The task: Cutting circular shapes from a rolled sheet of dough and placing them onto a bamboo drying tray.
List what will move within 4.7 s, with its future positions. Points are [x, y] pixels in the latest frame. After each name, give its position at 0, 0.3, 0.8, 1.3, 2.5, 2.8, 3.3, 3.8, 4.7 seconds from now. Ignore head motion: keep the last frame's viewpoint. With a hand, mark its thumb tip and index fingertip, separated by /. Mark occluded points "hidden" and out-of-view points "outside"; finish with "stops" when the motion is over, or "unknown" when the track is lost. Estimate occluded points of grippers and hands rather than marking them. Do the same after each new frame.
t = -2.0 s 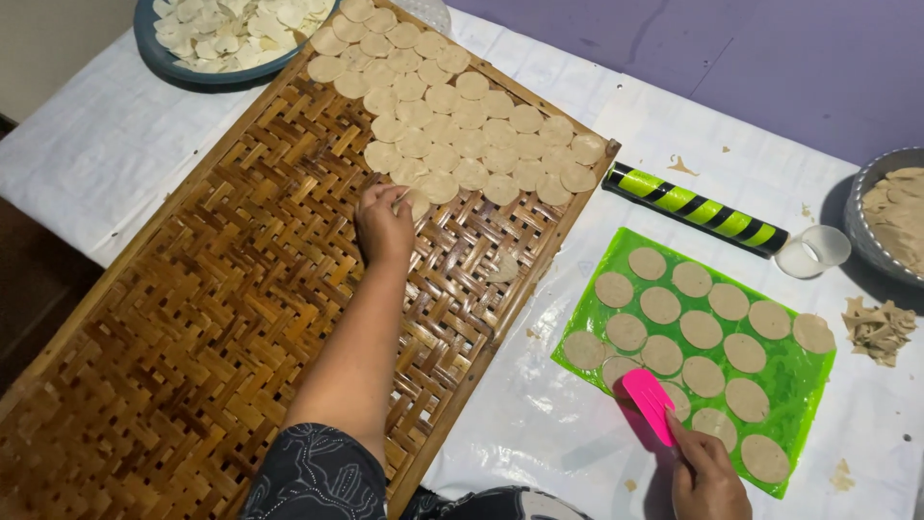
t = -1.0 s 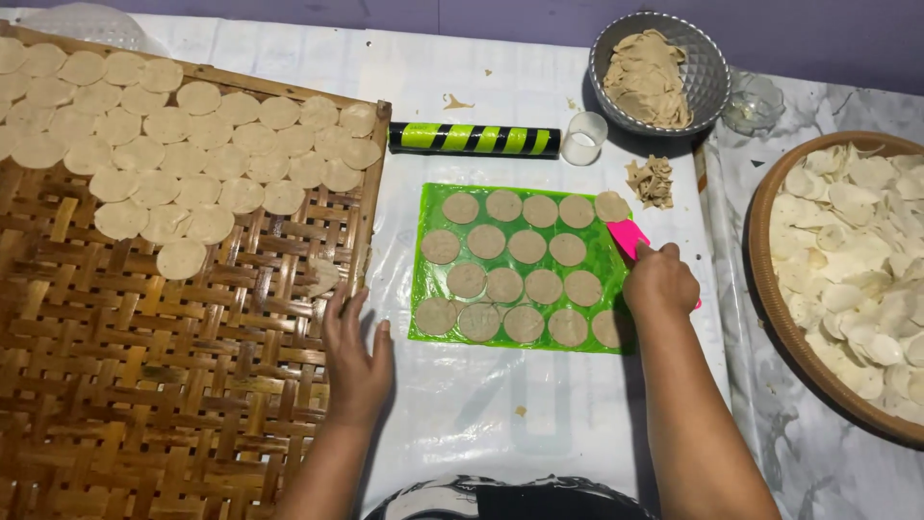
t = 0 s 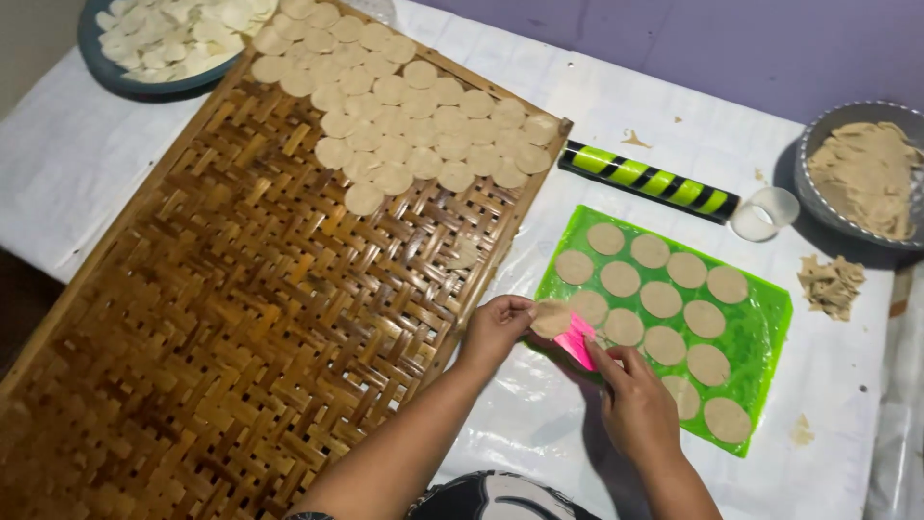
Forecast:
pink plastic spatula: [579, 341] [580, 341] [627, 364] [674, 349] [677, 305] [573, 343] [576, 344] [595, 362] [735, 366]
round dough disc: [550, 318] [466, 257] [337, 187] [325, 184] stops
round dough disc: [728, 285] [728, 285] [728, 285] [728, 285] [654, 273] [542, 323] [451, 227] [394, 211] [389, 213]
left hand: [532, 313]/[534, 307] [458, 264]/[459, 260] [329, 179]/[328, 175] [316, 180]/[294, 146] [525, 309]/[535, 299] [526, 315]/[528, 310] [436, 229]/[432, 200] [377, 215]/[356, 191] [512, 335]/[517, 308]
right hand: [606, 386]/[585, 341] [611, 390]/[594, 348] [664, 418]/[642, 374] [695, 400]/[688, 363] [706, 356]/[692, 311] [612, 388]/[582, 344] [607, 389]/[590, 350] [629, 411]/[610, 365] [742, 408]/[744, 379]

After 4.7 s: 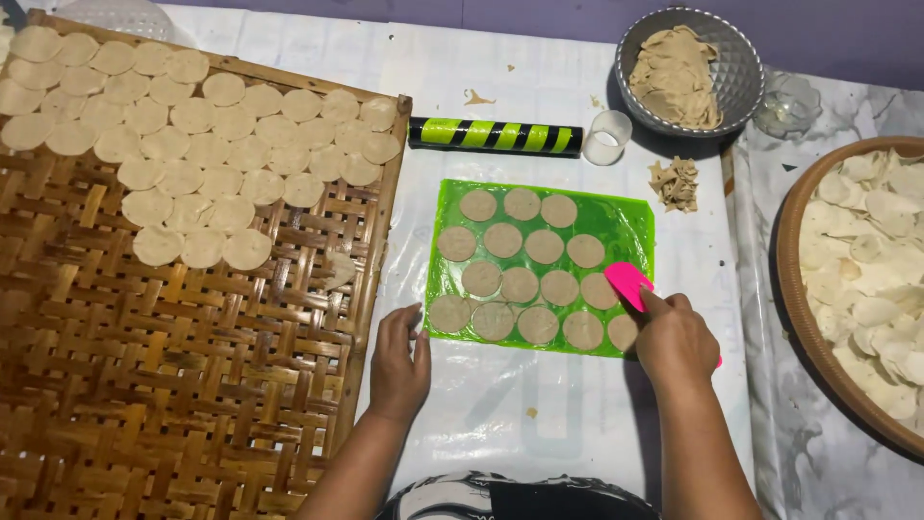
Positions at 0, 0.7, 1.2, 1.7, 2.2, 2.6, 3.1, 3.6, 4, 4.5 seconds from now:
pink plastic spatula: [631, 286] [604, 269] [480, 325] [532, 326] [545, 323] [597, 275] [595, 245] [548, 250] [477, 301] [506, 298]
round dough disc: [585, 250] [582, 248] [453, 315] [187, 255] [108, 251] stops
round dough disc: [559, 211] [559, 211] [559, 211] [559, 211] [559, 211] [559, 211] [559, 211] [521, 230] [450, 293] [175, 230]
left hand: [422, 334]/[417, 306] [419, 325]/[416, 301] [442, 309]/[444, 305] [181, 246]/[187, 240] [100, 241]/[100, 241] [93, 237]/[49, 235] [334, 296]/[323, 274] [421, 286]/[426, 271] [440, 281]/[441, 280] [167, 227]/[168, 219]
right hand: [647, 321]/[642, 294] [629, 303]/[611, 271] [526, 351]/[490, 324] [575, 356]/[546, 327] [593, 357]/[563, 326] [619, 309]/[610, 283] [622, 279]/[606, 251] [582, 284]/[555, 251] [521, 326]/[483, 299] [539, 333]/[521, 303]

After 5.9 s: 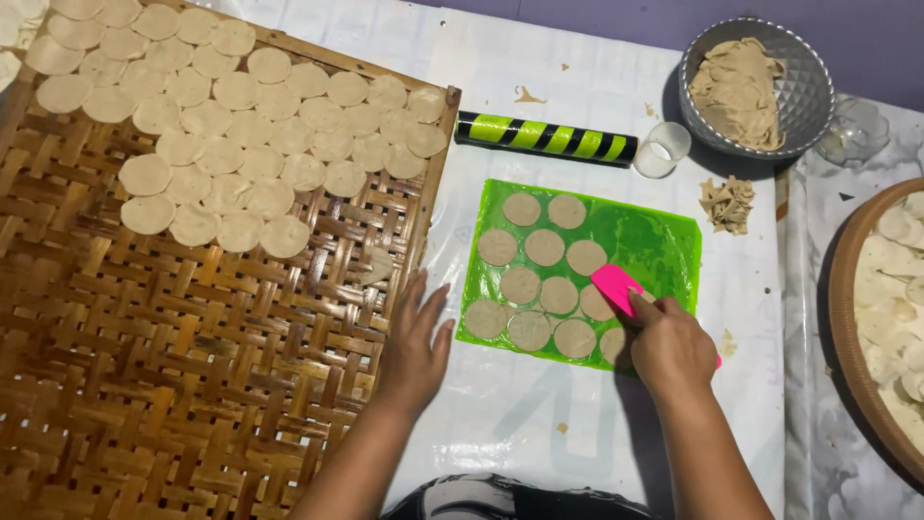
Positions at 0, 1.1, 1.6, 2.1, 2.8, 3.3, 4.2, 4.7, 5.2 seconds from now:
pink plastic spatula: [619, 290] [504, 324] [496, 327] [542, 326] [600, 254] [607, 239] [524, 291] [517, 296] [556, 304]
round dough disc: [586, 257] [468, 321] [458, 320] [269, 272] [247, 272] stops
round dough disc: [566, 211] [566, 211] [566, 211] [566, 211] [566, 211] [566, 211] [489, 279] [374, 254] [319, 214]
left hand: [450, 323]/[446, 287] [462, 294]/[452, 279] [452, 310]/[451, 306] [256, 276]/[261, 270] [318, 279]/[276, 246] [407, 300]/[392, 264] [444, 268]/[472, 274] [368, 239]/[369, 232] [306, 208]/[300, 196]
right hand: [641, 325]/[632, 299] [549, 358]/[512, 327] [537, 360]/[507, 330] [579, 364]/[557, 330] [624, 289]/[610, 263] [634, 265]/[616, 245] [577, 314]/[536, 290] [566, 326]/[534, 296] [601, 340]/[573, 305]

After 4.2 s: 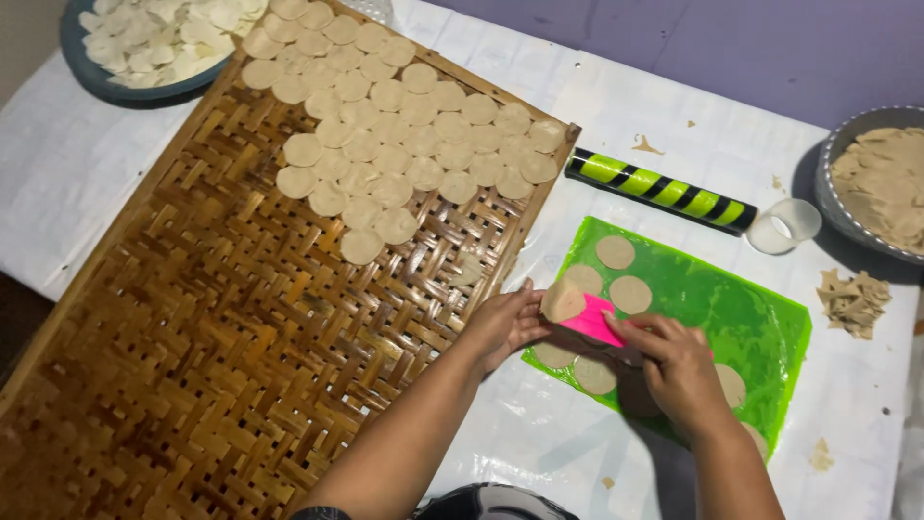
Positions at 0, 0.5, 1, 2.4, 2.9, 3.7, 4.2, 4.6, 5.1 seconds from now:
pink plastic spatula: [596, 321] [588, 324] [626, 342] [578, 338] [594, 336] [642, 272] [592, 273] [574, 285] [613, 299]
round dough disc: [563, 302] [463, 255] [424, 210] stops
round dough disc: [630, 295] [630, 295] [630, 295] [546, 316] [438, 247] [427, 240] stops
round dough disc: [615, 251] [615, 251] [615, 251] [615, 251] [615, 251] [615, 251] [563, 259] [522, 261] [493, 200]
left hand: [522, 282]/[547, 294] [460, 240]/[462, 234] [414, 202]/[411, 192] [527, 304]/[528, 300] [419, 240]/[417, 214] [406, 221]/[394, 191] [515, 265]/[516, 255] [515, 256]/[512, 253] [483, 198]/[488, 183]
right hand: [646, 357]/[609, 322] [632, 366]/[606, 329] [667, 390]/[644, 347] [623, 387]/[592, 341] [628, 381]/[608, 340] [666, 299]/[653, 283] [627, 315]/[603, 278] [610, 332]/[588, 292] [647, 349]/[628, 307]

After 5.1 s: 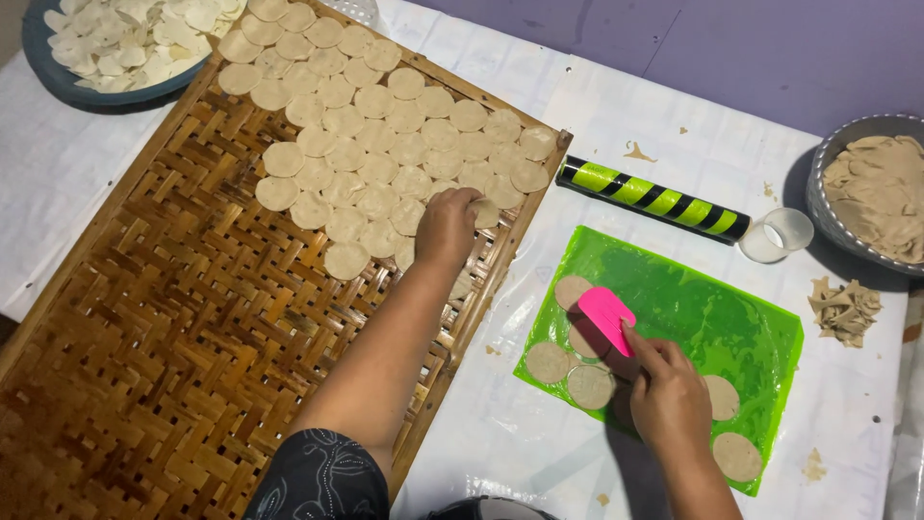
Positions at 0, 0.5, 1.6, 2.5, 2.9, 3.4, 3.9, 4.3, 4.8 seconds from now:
pink plastic spatula: [609, 319] [636, 335] [628, 329] [612, 307] [573, 329] [578, 330] [660, 340] [749, 385] [805, 511]
round dough disc: [572, 292] [572, 292] [572, 292] [577, 297] [535, 322] [458, 282] [455, 293] stops
left hand: [473, 212]/[477, 197] [498, 275]/[484, 248] [486, 338]/[490, 315] [491, 338]/[494, 313] [518, 304]/[529, 305] [457, 290]/[459, 278] [438, 287]/[413, 257] [523, 362]/[520, 330] [550, 395]/[546, 358]
right hand: [645, 372]/[624, 328] [670, 393]/[651, 347] [658, 372]/[641, 339] [644, 342]/[621, 314] [618, 369]/[583, 335] [616, 373]/[593, 338] [693, 395]/[673, 350] [782, 447]/[768, 405] outside

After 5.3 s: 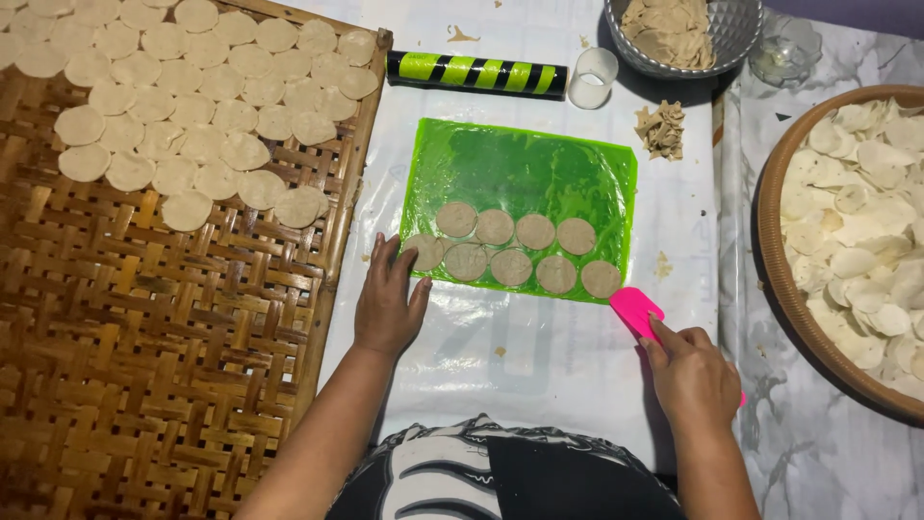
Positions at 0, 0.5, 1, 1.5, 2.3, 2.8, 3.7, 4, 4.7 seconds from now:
pink plastic spatula: [640, 313] [632, 306] [604, 300] [522, 315] [511, 320] [608, 285] [556, 264] [517, 281] [536, 289]
round dough disc: [601, 279] [604, 283] [571, 286] [484, 302] [310, 160] [295, 163] stops
round dough disc: [576, 235] [576, 235] [576, 235] [576, 235] [576, 235] [576, 235] [529, 253] [486, 275] [345, 171]
left hand: [428, 281]/[413, 250] [429, 285]/[413, 254] [492, 286]/[500, 273] [477, 296]/[475, 293] [301, 161]/[295, 152] [305, 168]/[275, 143] [474, 270]/[483, 257] [472, 275]/[478, 270] [329, 166]/[324, 158]
right hand: [646, 344]/[655, 325] [637, 334]/[644, 314] [613, 334]/[615, 305] [540, 348]/[536, 320] [530, 351]/[527, 323] [616, 320]/[623, 299] [568, 299]/[569, 273] [530, 316]/[531, 291] [549, 318]/[554, 298]

